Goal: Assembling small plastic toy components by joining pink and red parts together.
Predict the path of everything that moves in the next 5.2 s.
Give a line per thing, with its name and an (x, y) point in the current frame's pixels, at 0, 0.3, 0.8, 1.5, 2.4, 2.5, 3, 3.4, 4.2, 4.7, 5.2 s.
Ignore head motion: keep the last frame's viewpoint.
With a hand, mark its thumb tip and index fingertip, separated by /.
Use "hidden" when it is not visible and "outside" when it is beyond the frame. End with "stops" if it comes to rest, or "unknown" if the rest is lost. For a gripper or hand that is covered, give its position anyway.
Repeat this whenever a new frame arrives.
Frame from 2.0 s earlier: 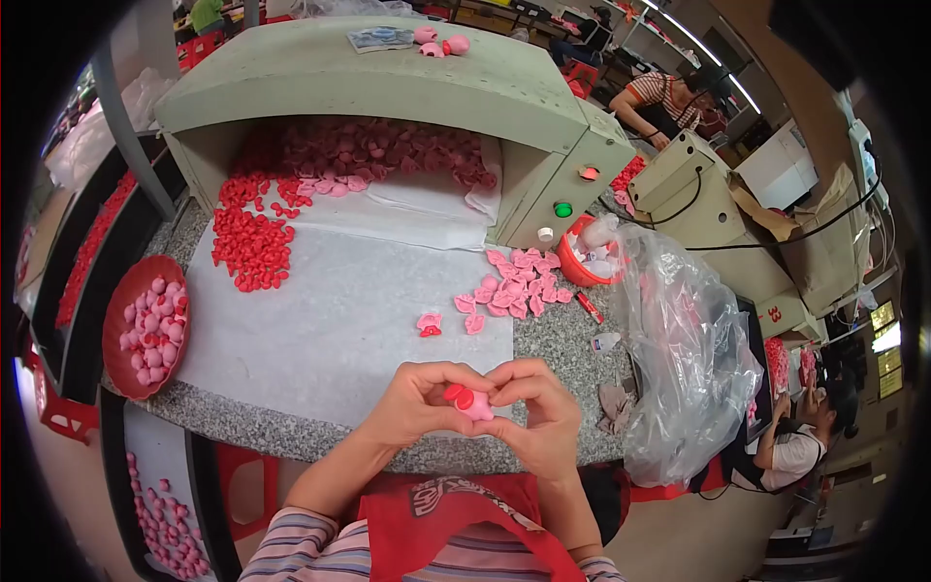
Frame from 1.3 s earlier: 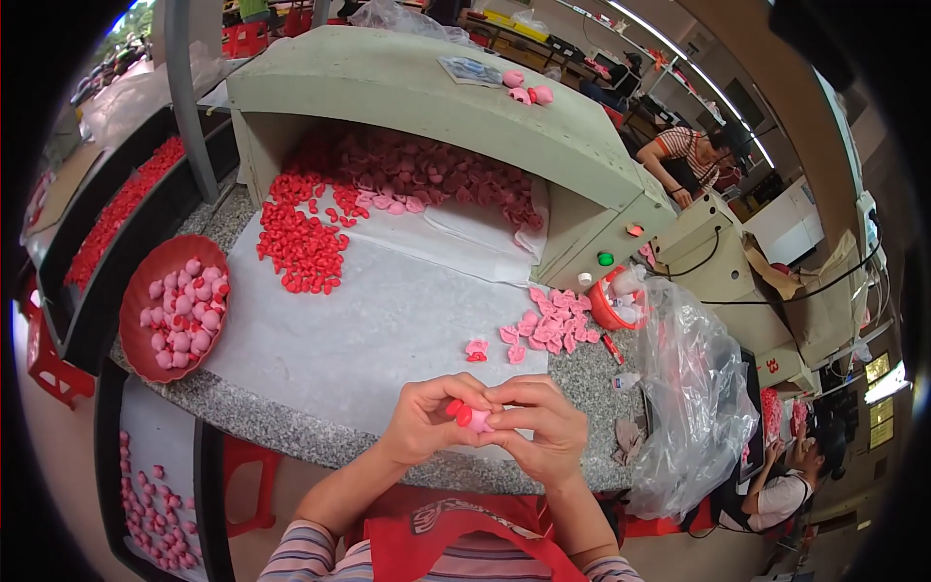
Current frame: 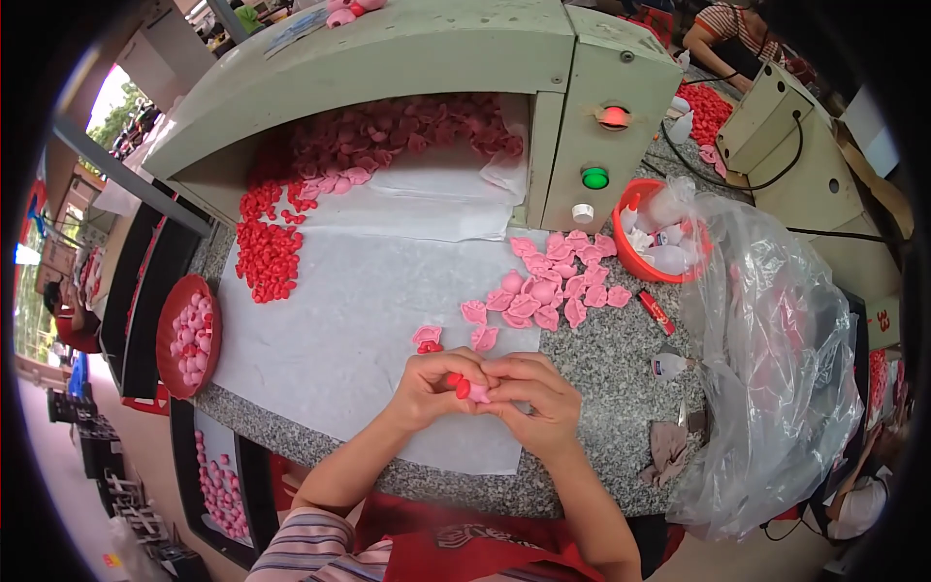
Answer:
pink toy body with red feet: (470, 388) (472, 391) (469, 402) (474, 399) (489, 388) (491, 387) (496, 387) (493, 387) (444, 385) (197, 311) hidden
left hand: (475, 411)/(479, 383) (475, 414)/(483, 383) (471, 423)/(481, 399) (477, 424)/(486, 393) (494, 401)/(490, 359) (494, 402)/(490, 360) (493, 400)/(487, 368) (493, 403)/(488, 366) (423, 379)/(414, 360) (208, 301)/(195, 290) (369, 180)/(358, 171)
right hand: (478, 405)/(493, 392) (483, 404)/(494, 395) (479, 418)/(494, 406) (478, 418)/(498, 404) (491, 404)/(499, 373) (494, 403)/(501, 373) (499, 403)/(511, 367) (496, 407)/(508, 373) (464, 380)/(455, 364) (412, 400)/(414, 393) unknown

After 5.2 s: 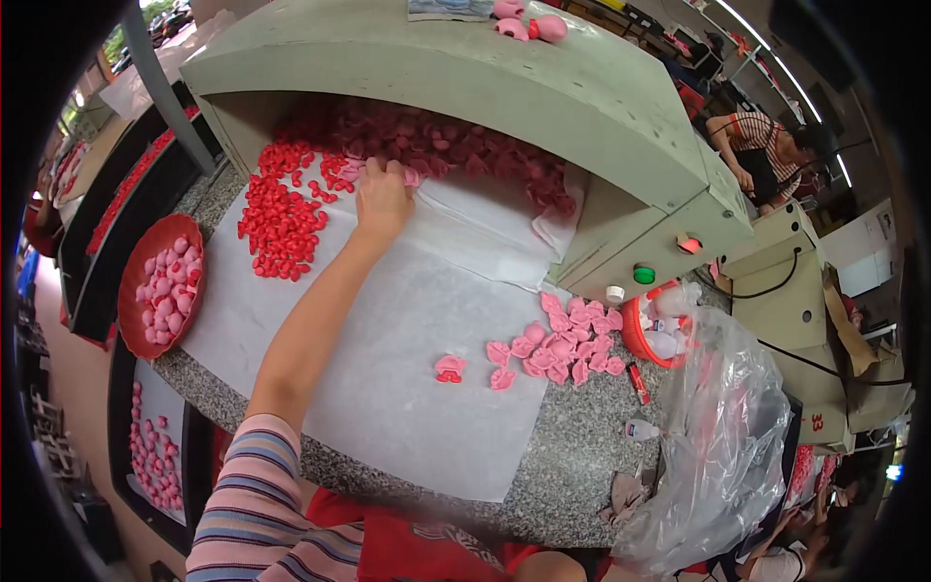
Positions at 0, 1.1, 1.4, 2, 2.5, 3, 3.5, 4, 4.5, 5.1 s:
pink half shell with red feet: (449, 370) (519, 421) (527, 422) (529, 422) (531, 426) (534, 427) (535, 429) (534, 432) stops
small white glue bottle: (642, 431) (643, 433) (619, 449) (566, 518) (564, 520) (567, 517) (571, 519) (571, 521) (577, 516) (584, 514)
left hand: (423, 183)/(415, 170) (509, 403)/(525, 400) (508, 408)/(532, 398) (507, 408)/(531, 393) (511, 412)/(535, 396) (513, 413)/(537, 399) (513, 414)/(537, 401) (514, 417)/(540, 405) (513, 419)/(538, 404) (507, 420)/(535, 400)
right hand: outside (628, 436)/(657, 437) (611, 447)/(627, 441) (541, 506)/(571, 491) (542, 505)/(567, 490) (546, 502)/(568, 488) (549, 503)/(571, 490) (546, 502)/(571, 489) (550, 497)/(578, 484) (558, 496)/(586, 482)

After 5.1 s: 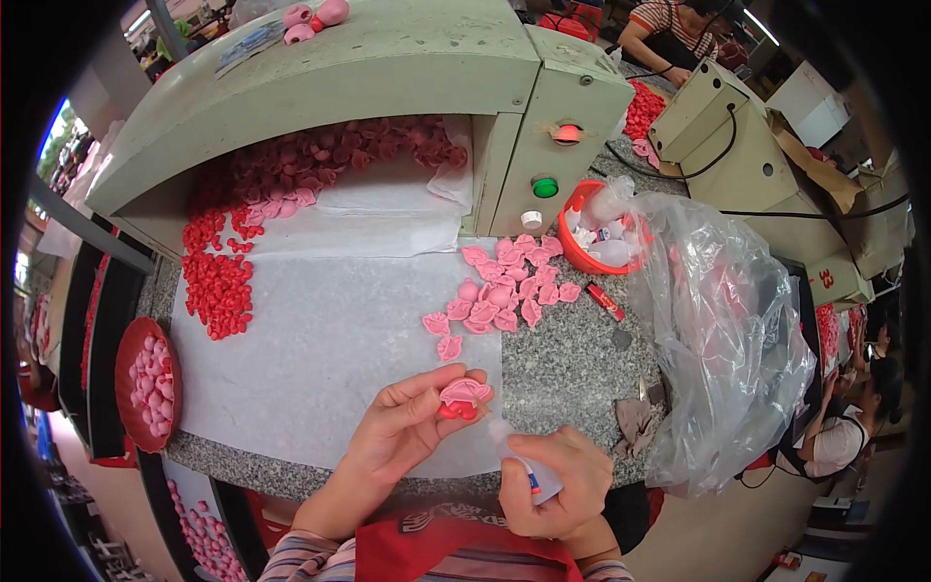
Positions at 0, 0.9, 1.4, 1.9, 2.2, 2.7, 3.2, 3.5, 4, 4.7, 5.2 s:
pink half shell with red feet: (463, 397) (454, 392) (450, 392) (442, 386) (440, 383) (439, 386) (439, 384) (437, 385) (436, 385) (439, 386) (444, 391)
small white glue bottle: (531, 471) (537, 464) (537, 460) (528, 456) (526, 459) (512, 463) (508, 470) (510, 479) (507, 482) (498, 487) (493, 492)
left hand: (430, 393)/(460, 362) (421, 386)/(449, 358) (419, 387)/(444, 360) (410, 382)/(437, 352) (409, 381)/(436, 351) (407, 384)/(434, 351) (406, 383)/(434, 350) (405, 383)/(432, 351) (403, 383)/(431, 350) (406, 385)/(434, 351) (410, 385)/(439, 356)
right hand: (509, 455)/(522, 435) (515, 449)/(527, 430) (513, 447)/(527, 429) (509, 442)/(520, 423) (512, 447)/(520, 429) (495, 449)/(507, 430) (493, 457)/(503, 437) (494, 464)/(503, 444) (489, 468)/(502, 447) (480, 472)/(489, 449) (478, 474)/(485, 450)

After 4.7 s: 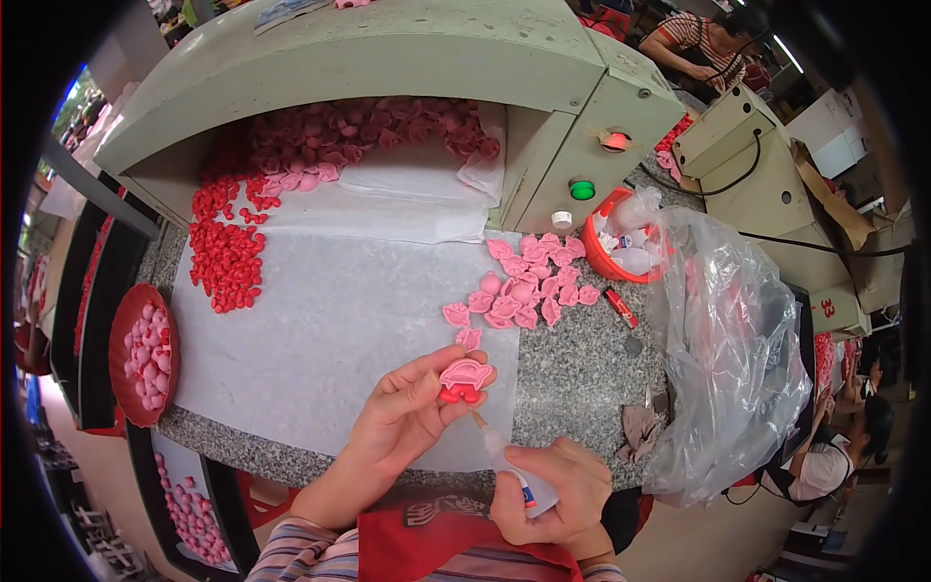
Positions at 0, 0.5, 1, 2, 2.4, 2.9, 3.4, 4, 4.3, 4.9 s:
pink half shell with red feet: (464, 380) (468, 385) (471, 384) (457, 373) (447, 374) (258, 318) (233, 360) (429, 384) (481, 419) (493, 430)
small white glue bottle: (528, 486) (524, 490) (521, 482) (633, 353) stops
pink domed half shell: (551, 311) (551, 311) (551, 311) (551, 311) (546, 343) (539, 369) (539, 369) (539, 369) (545, 381) (499, 438)
brownish-grey rag: (642, 431) (642, 431) (642, 431) (642, 431) (642, 431) (653, 422) (333, 518) (651, 375) stops
left hand: (432, 376)/(460, 343) (435, 377)/(465, 348) (436, 377)/(466, 349) (429, 366)/(454, 342) (417, 366)/(444, 345) (212, 330)/(261, 284) (196, 379)/(219, 333) (382, 381)/(417, 356) (449, 411)/(477, 397) (468, 433)/(489, 405)
right hand: (503, 469)/(519, 447) (500, 471)/(515, 448) (502, 467)/(510, 446) (624, 372)/(643, 358) (550, 339)/(554, 332) (639, 430)/(648, 419) (343, 519)/(328, 510) (571, 406)/(579, 385) (537, 392)/(556, 369) (500, 452)/(512, 429)

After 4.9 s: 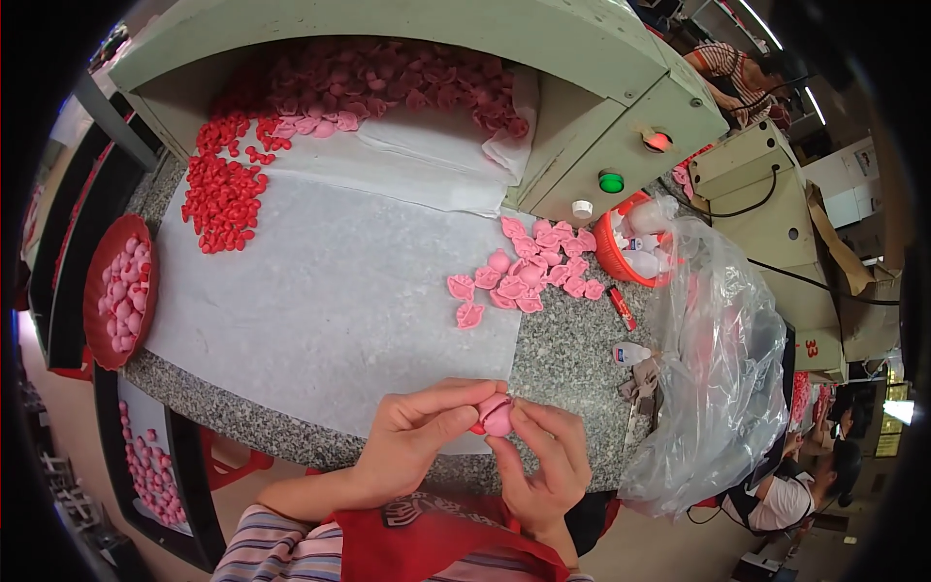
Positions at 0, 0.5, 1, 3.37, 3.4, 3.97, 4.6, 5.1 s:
pink half shell with red feet: (492, 412) (497, 418) (513, 421) (506, 442) (506, 442) (496, 452) (486, 456) (472, 440)
pink domed half shell: (499, 420) (504, 425) (519, 427) (508, 447) (508, 447) (498, 457) (488, 461) (474, 445)
left hand: (466, 412)/(490, 385) (477, 424)/(502, 394) (501, 444)/(520, 392) (484, 442)/(514, 426) (484, 443)/(513, 426) (472, 449)/(497, 437) (464, 455)/(477, 449) (445, 442)/(455, 431)
right hand: (494, 436)/(513, 413) (501, 438)/(518, 414) (505, 437)/(532, 419) (493, 449)/(520, 444) (492, 450)/(520, 444) (486, 475)/(512, 436) (481, 481)/(503, 453) (459, 463)/(493, 435)

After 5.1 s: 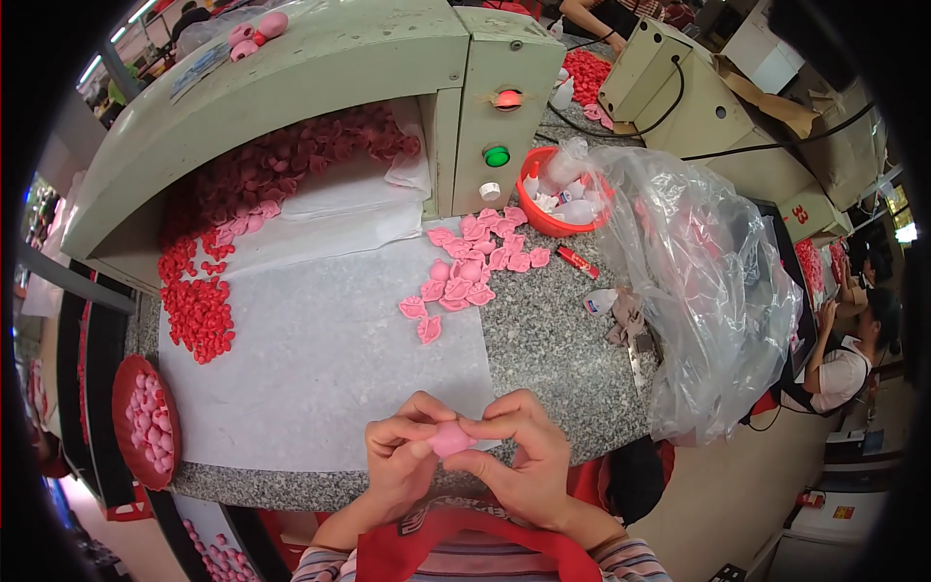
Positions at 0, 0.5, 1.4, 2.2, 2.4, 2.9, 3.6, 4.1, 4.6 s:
pink half shell with red feet: (449, 436) (444, 433) (454, 427) (468, 459) (468, 461) (456, 433) (433, 452) (427, 418) (427, 417)
pink domed half shell: (451, 441) (444, 435) (455, 430) (466, 455) (465, 457) (450, 429) (432, 448) (431, 421) (433, 420)
left hand: (426, 446)/(430, 434) (420, 443)/(422, 428) (436, 434)/(438, 419) (446, 479)/(472, 446) (452, 483)/(478, 456) (457, 467)/(461, 433) (426, 469)/(435, 433) (398, 427)/(436, 401) (399, 428)/(437, 403)
right hand: (448, 461)/(466, 426) (463, 451)/(462, 427) (468, 437)/(472, 421) (481, 433)/(455, 427) (489, 437)/(453, 435) (478, 424)/(452, 420) (447, 458)/(450, 440) (430, 437)/(446, 420) (438, 435)/(456, 426)

